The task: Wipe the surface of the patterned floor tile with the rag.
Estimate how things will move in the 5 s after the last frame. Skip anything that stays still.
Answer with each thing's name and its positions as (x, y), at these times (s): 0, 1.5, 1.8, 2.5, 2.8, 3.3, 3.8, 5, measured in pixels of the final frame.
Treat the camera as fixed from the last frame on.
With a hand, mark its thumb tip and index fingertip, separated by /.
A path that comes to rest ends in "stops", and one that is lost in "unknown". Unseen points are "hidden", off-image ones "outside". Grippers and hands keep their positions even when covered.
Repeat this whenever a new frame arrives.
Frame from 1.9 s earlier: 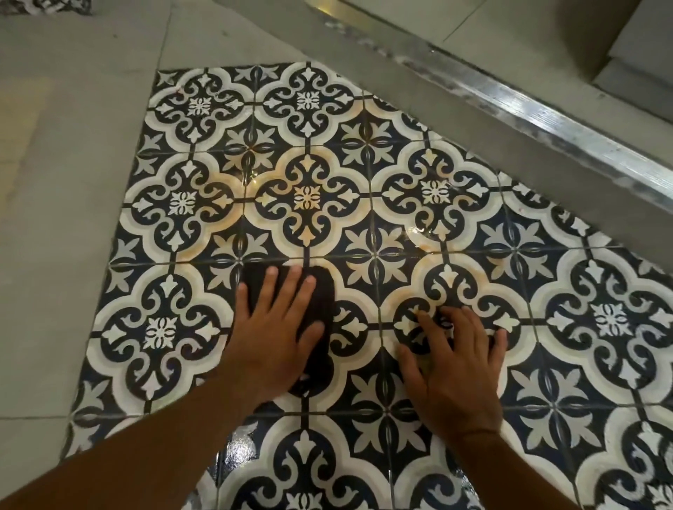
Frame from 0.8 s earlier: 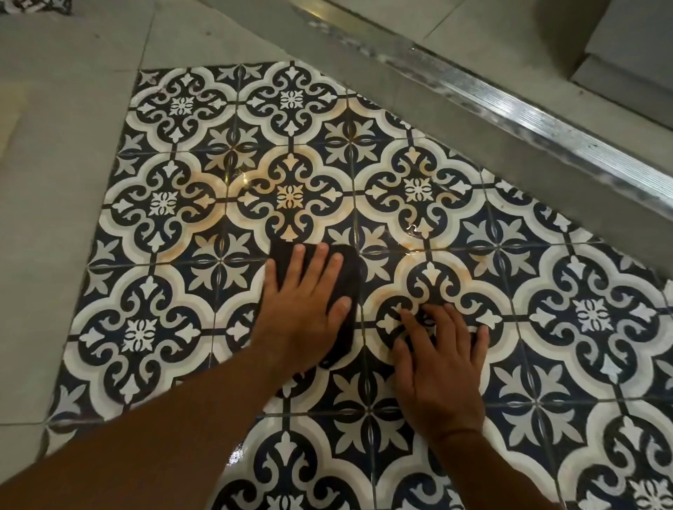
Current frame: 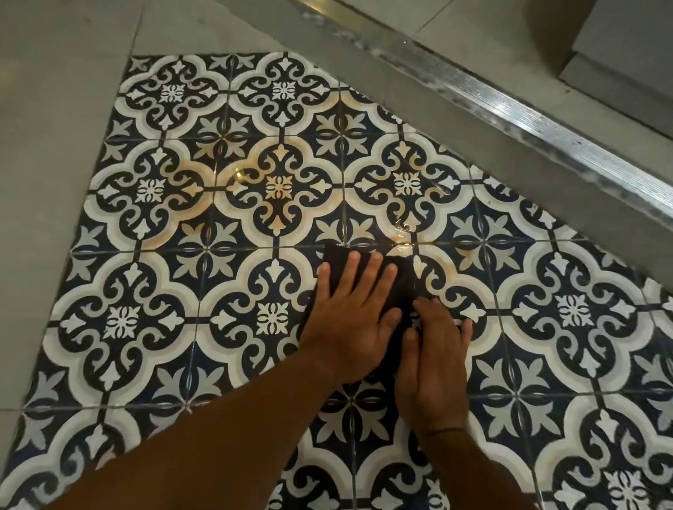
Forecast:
black rag: (368, 305) (426, 328) (521, 321) (524, 252) (535, 283) (482, 245) (431, 213) (428, 285)
left hand: (398, 307)/(391, 262) (322, 286)/(322, 245) (327, 287)/(323, 244) stops
right hand: (415, 327)/(412, 303) (377, 320)/(391, 282) (481, 303)/(496, 270) (486, 232)/(511, 208) (498, 273)/(515, 242) (442, 245)/(446, 211) (395, 211)/(399, 179) (394, 294)/(391, 259)

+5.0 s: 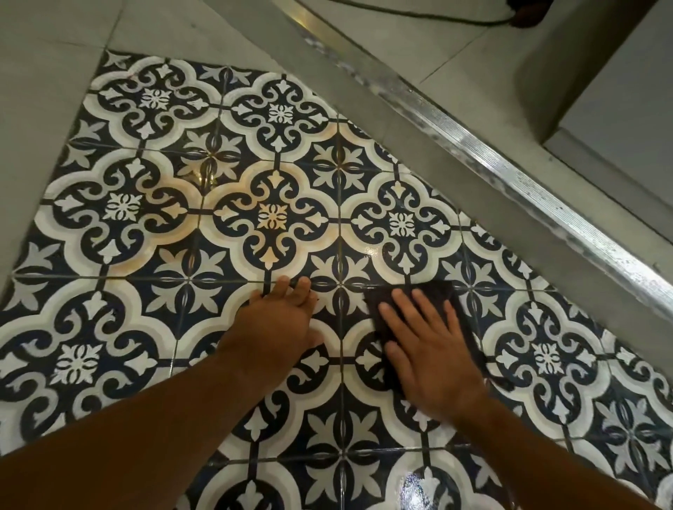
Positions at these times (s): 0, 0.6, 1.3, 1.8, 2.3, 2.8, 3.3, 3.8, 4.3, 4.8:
black rag: (423, 332) (279, 320) (249, 336) (243, 329) (259, 330) (196, 295) (140, 304) (89, 310) (86, 273) (89, 246)
left hand: (320, 326)/(317, 280) (221, 286)/(232, 274) (303, 363)/(297, 310) (284, 377)/(297, 324) (307, 365)/(310, 314) (254, 327)/(245, 271) (187, 347)/(200, 297) (138, 357)/(156, 308) (136, 310)/(150, 264) (143, 272)/(149, 229)
right hand: (389, 339)/(384, 301) (270, 307)/(288, 270) (352, 308)/(366, 277) (351, 306)/(367, 278) (347, 309)/(366, 278) (348, 310)/(366, 279) (347, 309)/(367, 278) (331, 277)/(366, 259) stops

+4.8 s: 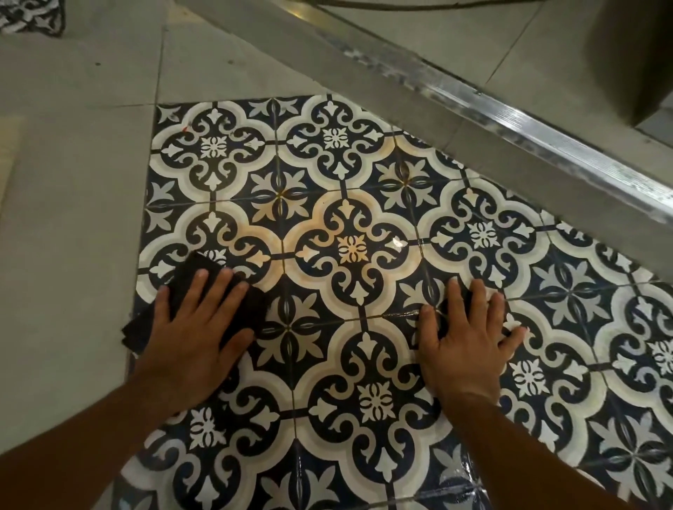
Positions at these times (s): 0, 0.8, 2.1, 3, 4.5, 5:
black rag: (196, 310) (234, 245) (283, 271) (338, 263) (383, 291) (458, 307)
left hand: (248, 328)/(240, 282) (278, 236)/(256, 204) (328, 288)/(320, 248) (385, 279)/(375, 238) (333, 277)/(334, 258) (329, 278)/(333, 261)
right hand: (430, 306)/(455, 278) (432, 305)/(455, 276) (432, 305)/(454, 277) (444, 305)/(456, 276) (410, 288)/(433, 259) (430, 307)/(440, 276)

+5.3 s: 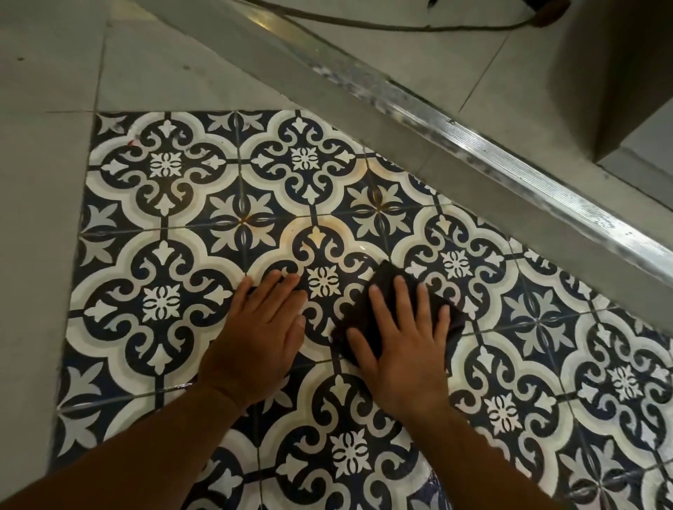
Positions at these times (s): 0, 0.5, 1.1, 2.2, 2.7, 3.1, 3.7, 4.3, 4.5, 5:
black rag: (400, 319) (402, 257) (381, 223) (372, 205) (381, 223) (338, 224) (311, 221) (320, 222) (319, 223) (224, 270)
left hand: (298, 318)/(301, 296) (298, 316)/(301, 297) (300, 318)/(303, 297) (302, 318)/(303, 298) (302, 318)/(303, 299) (301, 321)/(301, 300) (299, 319)/(300, 297) (307, 319)/(305, 288) (338, 220)/(324, 195) (253, 272)/(240, 228)
right hand: (353, 329)/(374, 284) (359, 253)/(381, 217) (340, 231)/(356, 196) (335, 213)/(340, 178) (346, 233)/(345, 196) (302, 237)/(300, 197) (299, 204)/(291, 175) (380, 251)/(379, 227) (385, 252)/(382, 227) (380, 245)/(383, 228)

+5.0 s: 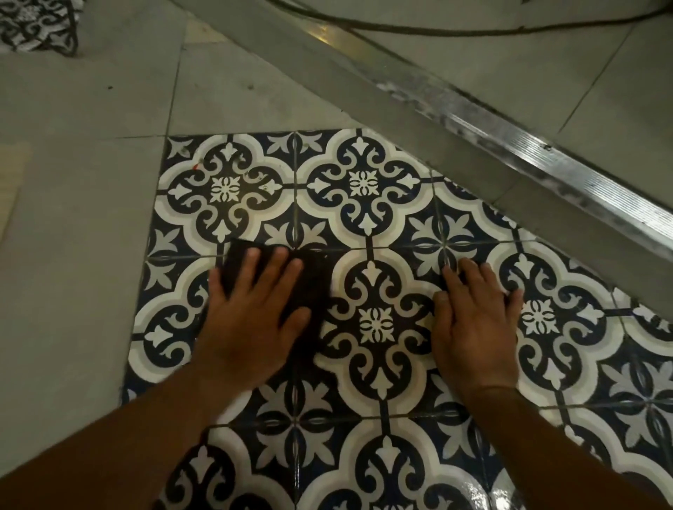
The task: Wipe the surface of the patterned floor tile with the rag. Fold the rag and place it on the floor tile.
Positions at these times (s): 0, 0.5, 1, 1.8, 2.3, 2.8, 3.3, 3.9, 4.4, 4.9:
black rag: (273, 300) (238, 290) (229, 293) (263, 201) (284, 200) (310, 285) (248, 364) (263, 483) outside outside
left hand: (302, 308)/(292, 260) (265, 292)/(252, 245) (259, 300)/(253, 251) (300, 197)/(284, 158) (311, 201)/(305, 162) (335, 307)/(343, 261) (281, 369)/(264, 317) (291, 509)/(271, 434) outside/(232, 472) outside
right hand: (444, 290)/(448, 265) (441, 288)/(445, 263) (434, 291)/(441, 264) (432, 289)/(439, 264) (433, 289)/(438, 263) (435, 290)/(439, 263) (435, 289)/(440, 262) (349, 448)/(356, 392) outside/(299, 460) outside

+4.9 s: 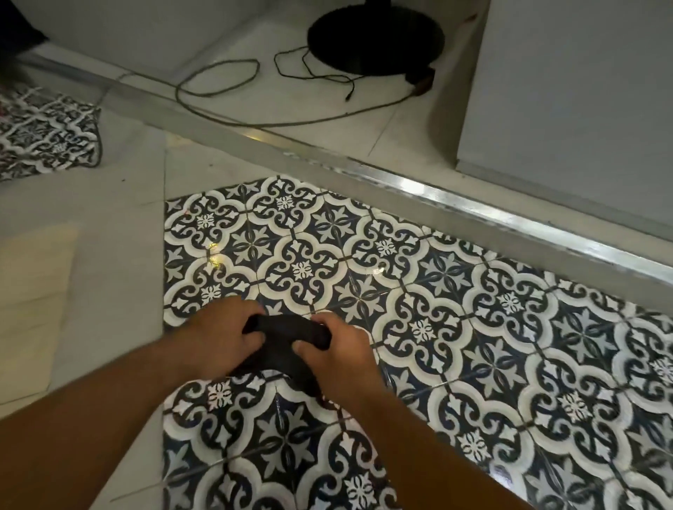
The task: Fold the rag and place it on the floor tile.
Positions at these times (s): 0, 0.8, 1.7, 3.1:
black rag: (282, 347) (369, 322) outside outside
left hand: (264, 334)/(267, 335) (357, 308)/(367, 303) (671, 319)/outside outside
right hand: (295, 342)/(302, 324) (383, 325)/(386, 315) outside outside

